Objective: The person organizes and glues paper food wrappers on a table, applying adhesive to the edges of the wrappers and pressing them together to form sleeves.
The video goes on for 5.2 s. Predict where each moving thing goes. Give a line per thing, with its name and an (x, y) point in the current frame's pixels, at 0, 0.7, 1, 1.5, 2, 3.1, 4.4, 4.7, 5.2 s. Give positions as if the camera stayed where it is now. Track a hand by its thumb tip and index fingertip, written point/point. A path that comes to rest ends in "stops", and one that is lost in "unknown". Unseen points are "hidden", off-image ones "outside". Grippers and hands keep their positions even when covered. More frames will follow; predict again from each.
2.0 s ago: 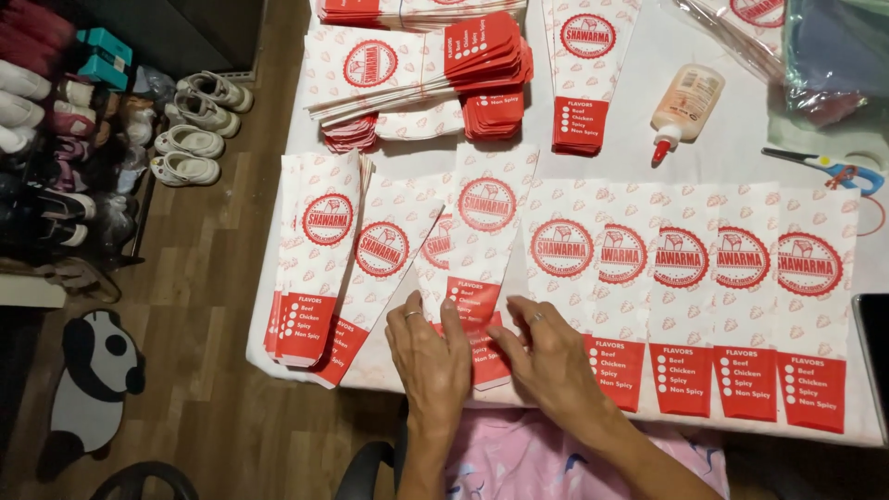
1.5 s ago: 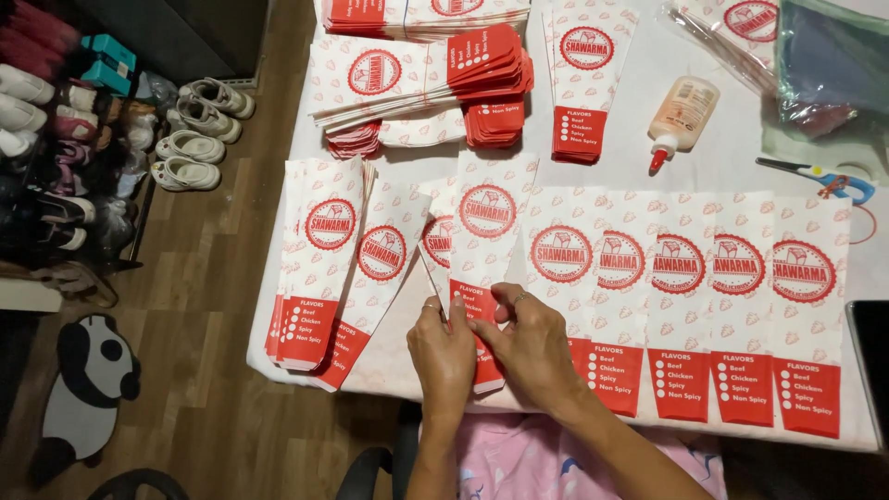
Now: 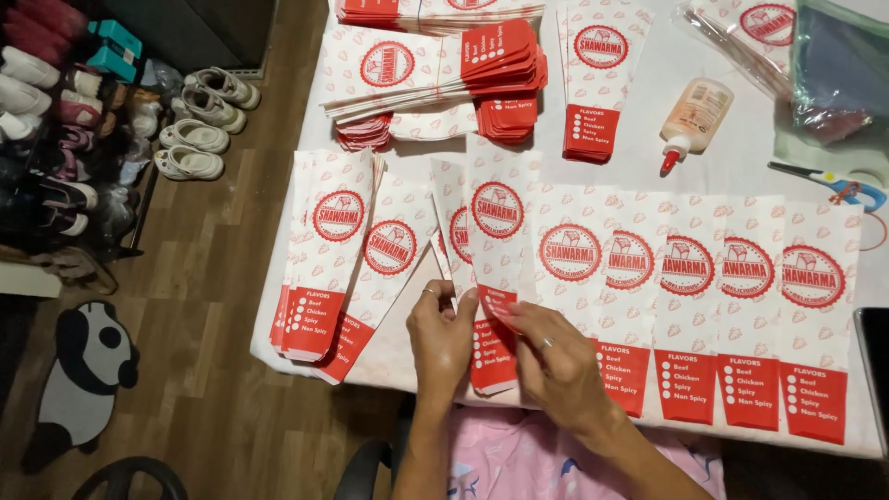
red and white shawarma wrapper: (497, 253) (513, 288) (513, 292) (516, 284) stops
red and white shawarma wrapper: (457, 243) (448, 276) (440, 286) (440, 286) (440, 286) (436, 282) (454, 272) (518, 260) (730, 225)
left hand: (469, 290)/(457, 293) (436, 289)/(399, 296) (472, 361)/(464, 356) (504, 399)/(507, 388) (503, 398)/(505, 389) (432, 334)/(388, 312) (432, 323)/(434, 333) (416, 310)/(408, 328) (417, 307)/(412, 306)
right hand: (520, 332)/(508, 316) (490, 418)/(499, 373) (536, 406)/(535, 381) (524, 408)/(523, 390) (523, 405)/(524, 389) (511, 382)/(500, 368) (456, 302)/(455, 290) (538, 280)/(549, 239) (756, 218)/(776, 196)

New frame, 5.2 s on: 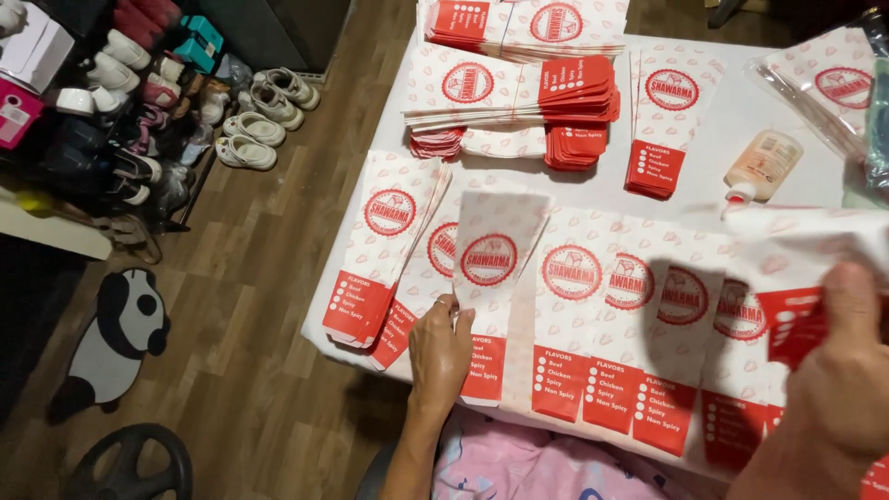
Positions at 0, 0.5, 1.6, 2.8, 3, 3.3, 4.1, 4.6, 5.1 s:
red and white shawarma wrapper: (806, 271) (714, 273) (739, 269) (483, 270) (479, 275) (483, 274) (506, 284) (525, 283) (523, 289)
red and white shawarma wrapper: (485, 289) (496, 281) (507, 283) (402, 229) stops
loose stack of shawarma wrappers: (379, 247) (379, 247) (379, 247) (364, 238) (376, 238) stops
left hand: (467, 313)/(462, 312) (476, 284)/(438, 250) (485, 291)/(464, 272) (383, 237)/(331, 201) (452, 295)/(447, 269) (506, 343)/(504, 300) (510, 336)/(504, 295) (513, 349)/(511, 313) (499, 401)/(501, 383)
right hand: (838, 266)/(861, 247) (749, 278)/(784, 240) (760, 295)/(800, 246) (428, 376)/(465, 287) (492, 325)/(498, 285) (557, 379)/(560, 328) (545, 408)/(555, 351) (546, 408)/(560, 352) (516, 408)/(518, 386)

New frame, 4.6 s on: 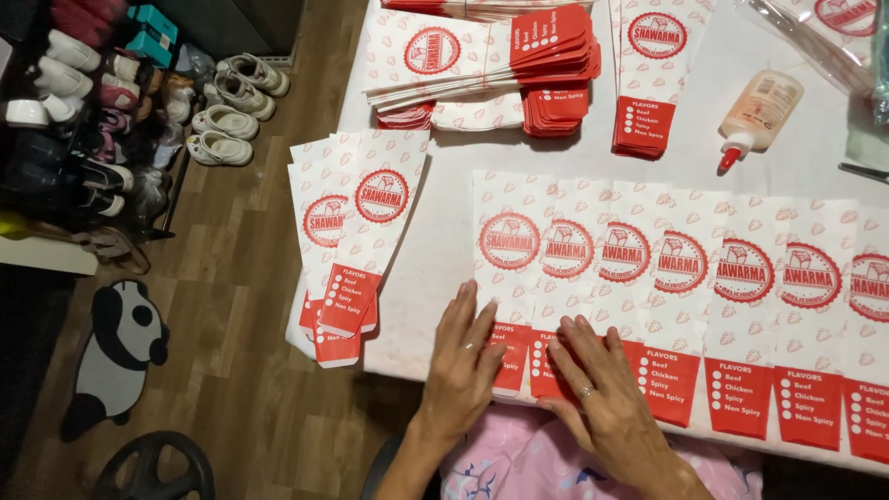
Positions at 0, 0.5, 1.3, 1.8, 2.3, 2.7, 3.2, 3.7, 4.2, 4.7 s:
red and white shawarma wrapper: (371, 229) (371, 229) (371, 229) (372, 228) (414, 253) (463, 268) (466, 278) stops
red and white shawarma wrapper: (324, 253) (324, 253) (324, 253) (324, 253) (324, 253) (324, 253) (324, 253) (324, 253) (324, 253) (282, 252)
left hand: (501, 344)/(495, 307) (491, 399)/(491, 381) (478, 379)/(492, 371) (374, 302)/(345, 284) (413, 335)/(419, 310) (468, 349)/(465, 322) (440, 394)/(438, 368) (434, 389)/(440, 375) (440, 370)/(440, 364) (386, 317)/(352, 308)
right hand: (541, 401)/(551, 345) (510, 405)/(510, 383) (514, 390)/(513, 385) (515, 391)/(510, 381) (514, 393)/(507, 376) (513, 395)/(505, 375) (478, 402)/(473, 379) (453, 397)/(455, 384) (460, 377)/(465, 378) (462, 380)/(464, 379)

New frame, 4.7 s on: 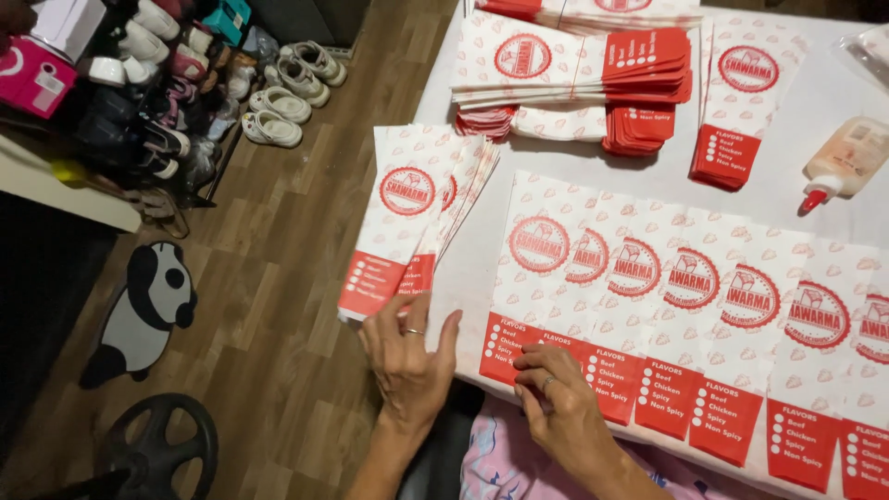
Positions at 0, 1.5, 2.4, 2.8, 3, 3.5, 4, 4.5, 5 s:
red and white shawarma wrapper: (394, 222) (509, 261) (491, 258) (491, 260) (492, 260) (492, 260) (491, 256) (491, 254) (501, 259)
left hand: (453, 305)/(424, 291) (482, 310)/(476, 305) (458, 325)/(457, 322) (454, 366)/(457, 337) (454, 367)/(459, 340) (446, 362)/(452, 347) (448, 350)/(451, 344) (438, 339)/(452, 334) (460, 343)/(464, 337)
right hand: (516, 380)/(518, 379) (518, 381)/(519, 381) (517, 386)/(514, 375) (503, 388)/(507, 375) (463, 377)/(467, 359) (461, 369)/(465, 360) (463, 358)/(467, 359) (471, 351)/(470, 356) (491, 358)/(481, 358)

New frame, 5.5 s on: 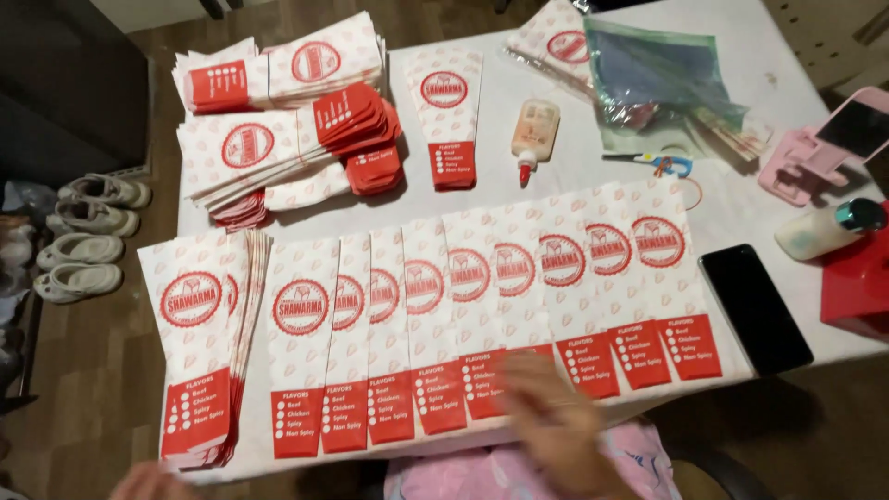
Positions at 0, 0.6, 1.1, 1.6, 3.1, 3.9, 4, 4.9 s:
glue bottle with red tip: (533, 135) (533, 135) (533, 135) (533, 135) (533, 135) (839, 293) (868, 356) (803, 392)
left hand: (178, 461)/(172, 449) (152, 406)/(193, 415) (156, 405)/(193, 417) (94, 460)/(85, 427) (449, 373)/(440, 382) (631, 338)/(629, 328) (677, 338)/(678, 332) (680, 380)/(693, 351)
right hand: (505, 398)/(507, 379) (711, 377)/(701, 368) (709, 376)/(703, 368) (716, 377)/(700, 353) (571, 151)/(573, 154) (824, 291)/(852, 272) (855, 354)/outside (787, 390)/(824, 395)

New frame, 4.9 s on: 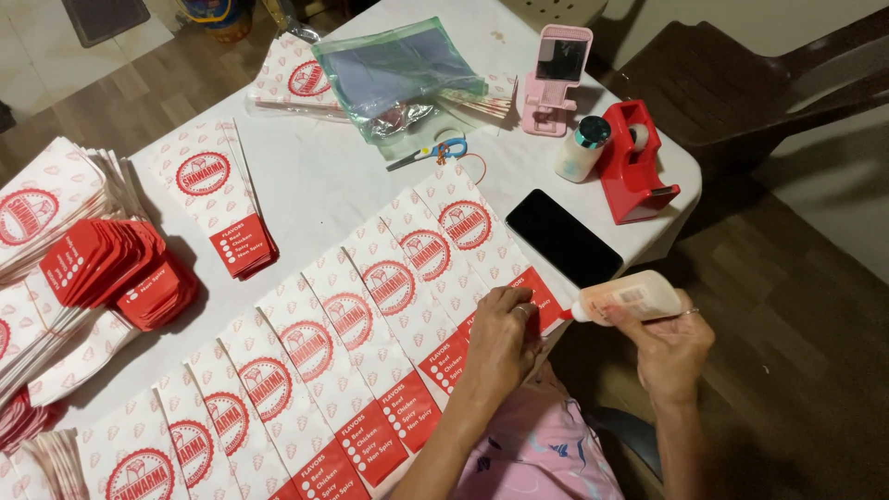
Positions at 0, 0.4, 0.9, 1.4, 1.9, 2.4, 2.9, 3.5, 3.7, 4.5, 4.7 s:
glue bottle with red tip: (626, 300) (634, 296) (624, 303) (611, 309) (615, 308) (660, 295) (599, 318) (597, 318) (595, 322) (603, 320) (572, 332)
left hand: (536, 342)/(533, 312) (558, 344)/(534, 313) (541, 317)/(535, 310) (525, 313)/(534, 309) (525, 312)/(533, 309) (529, 314)/(535, 315) (509, 360)/(501, 348) (518, 362)/(501, 344) (505, 351)/(502, 346) (477, 359)/(476, 358) (470, 387)/(469, 383)
right hand: (609, 309)/(636, 299) (618, 306)/(646, 295) (609, 313)/(636, 302) (598, 319)/(622, 305) (601, 316)/(629, 304) (650, 301)/(672, 286) (586, 330)/(610, 310) (581, 331)/(605, 315) (581, 335)/(605, 317) (597, 332)/(615, 307) (562, 348)/(579, 319)

